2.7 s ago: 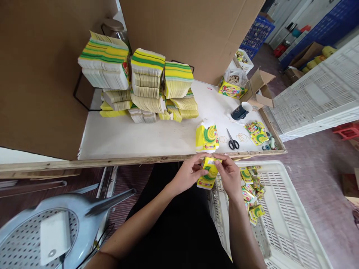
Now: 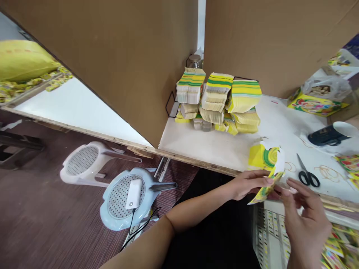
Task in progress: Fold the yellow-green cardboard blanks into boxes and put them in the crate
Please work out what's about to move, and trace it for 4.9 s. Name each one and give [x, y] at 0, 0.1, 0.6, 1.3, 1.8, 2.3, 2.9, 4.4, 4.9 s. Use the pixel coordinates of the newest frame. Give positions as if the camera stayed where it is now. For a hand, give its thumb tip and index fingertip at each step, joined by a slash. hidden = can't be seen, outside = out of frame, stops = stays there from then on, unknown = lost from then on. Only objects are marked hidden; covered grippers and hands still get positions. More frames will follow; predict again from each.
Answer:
yellow-green cardboard box: [269, 183] [265, 190] [258, 192] [263, 191] [266, 190] [265, 198] [261, 198] hidden hidden
yellow-green cardboard box: [266, 155] [266, 155] [266, 155] [266, 155] [266, 155] [266, 155] [266, 155] [261, 175] [254, 190]
left hand: [276, 185]/[280, 179] [274, 185]/[280, 183] [269, 186]/[273, 192] [268, 183]/[265, 180] [266, 189]/[263, 170] [267, 201]/[261, 170] [265, 194]/[267, 180] [263, 177]/[268, 169] [263, 184]/[271, 185]
right hand: [279, 191]/[286, 178] [275, 189]/[279, 177] [272, 189]/[270, 190] [273, 188]/[275, 184] [279, 191]/[282, 182] [281, 192]/[280, 183] [265, 191]/[271, 184] [266, 184]/[267, 184] [264, 188]/[269, 186]

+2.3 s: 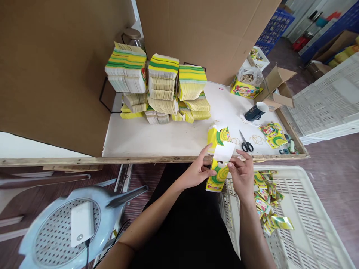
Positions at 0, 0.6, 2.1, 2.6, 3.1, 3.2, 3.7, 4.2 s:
yellow-green cardboard box: [219, 136] [219, 136] [214, 153] [209, 168] [212, 163] [212, 162] [218, 162] [219, 173]
left hand: [219, 174]/[215, 149] [218, 169]/[219, 156] [214, 155]/[218, 146] [214, 161]/[222, 159] [215, 158]/[219, 155] [214, 157]/[218, 153] [217, 165]/[215, 146] [218, 173]/[216, 151]
right hand: [229, 162]/[229, 156] [219, 165]/[223, 158] [218, 160]/[220, 159] [217, 164]/[220, 161] [220, 162]/[223, 152] [218, 162]/[217, 160] [226, 163]/[228, 152] [229, 162]/[223, 163]

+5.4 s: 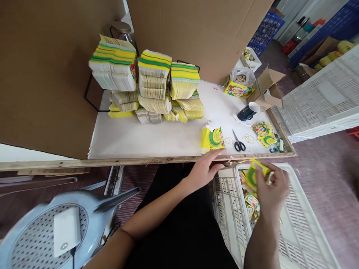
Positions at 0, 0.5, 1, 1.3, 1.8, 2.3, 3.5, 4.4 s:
yellow-green cardboard box: [257, 176] [245, 180] [245, 180] [245, 180] [245, 180] [245, 180] hidden hidden
yellow-green cardboard box: [214, 138] [216, 138] [213, 141] [202, 154] [204, 166] [204, 156] [209, 170] [211, 173]
left hand: [224, 166]/[226, 151] [213, 160]/[218, 149] [207, 151]/[204, 137] [209, 156]/[217, 148] [213, 165]/[215, 149] [206, 159]/[212, 153] [213, 173]/[209, 151] [216, 172]/[217, 156]
right hand: [255, 167]/[258, 163] [221, 148]/[222, 144] [224, 153]/[226, 149] [216, 164]/[217, 158] [212, 166]/[212, 160] [211, 167]/[211, 164] [222, 161]/[223, 155] [218, 164]/[220, 157]

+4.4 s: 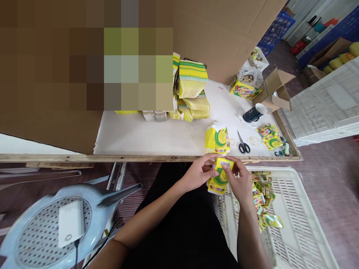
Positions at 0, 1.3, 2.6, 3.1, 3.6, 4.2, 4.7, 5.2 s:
yellow-green cardboard box: [219, 139] [220, 145] [212, 154] [217, 166] [218, 171] [217, 175] hidden hidden
left hand: [222, 174]/[223, 158] [211, 151]/[212, 140] [211, 157]/[208, 153] [213, 168]/[214, 151] [215, 174]/[214, 153] [217, 173]/[217, 157] [222, 163]/[227, 148] [220, 160]/[225, 149]
right hand: [224, 166]/[226, 159] [227, 156]/[228, 152] [215, 164]/[217, 166] [224, 165]/[224, 155] [228, 164]/[225, 157] [218, 168]/[221, 160] [256, 166]/[261, 164] [229, 148]/[232, 146]

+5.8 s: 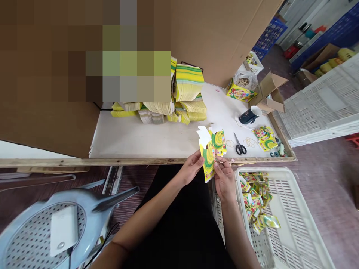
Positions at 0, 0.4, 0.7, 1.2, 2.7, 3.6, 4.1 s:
yellow-green cardboard box: [208, 155] [206, 156] [208, 157] [215, 173] [215, 177] hidden hidden
yellow-green cardboard box: [218, 141] [218, 141] [218, 141] [218, 141] [218, 141] [217, 139] [215, 148]
left hand: [205, 158]/[213, 149] [206, 157]/[209, 153] [209, 160]/[201, 147] [212, 170]/[213, 152] [214, 173]/[213, 157] [218, 166]/[220, 145] [206, 151]/[207, 140]
right hand: [215, 162]/[217, 157] [212, 164]/[212, 164] [215, 163]/[217, 161] [224, 168]/[223, 157] unknown

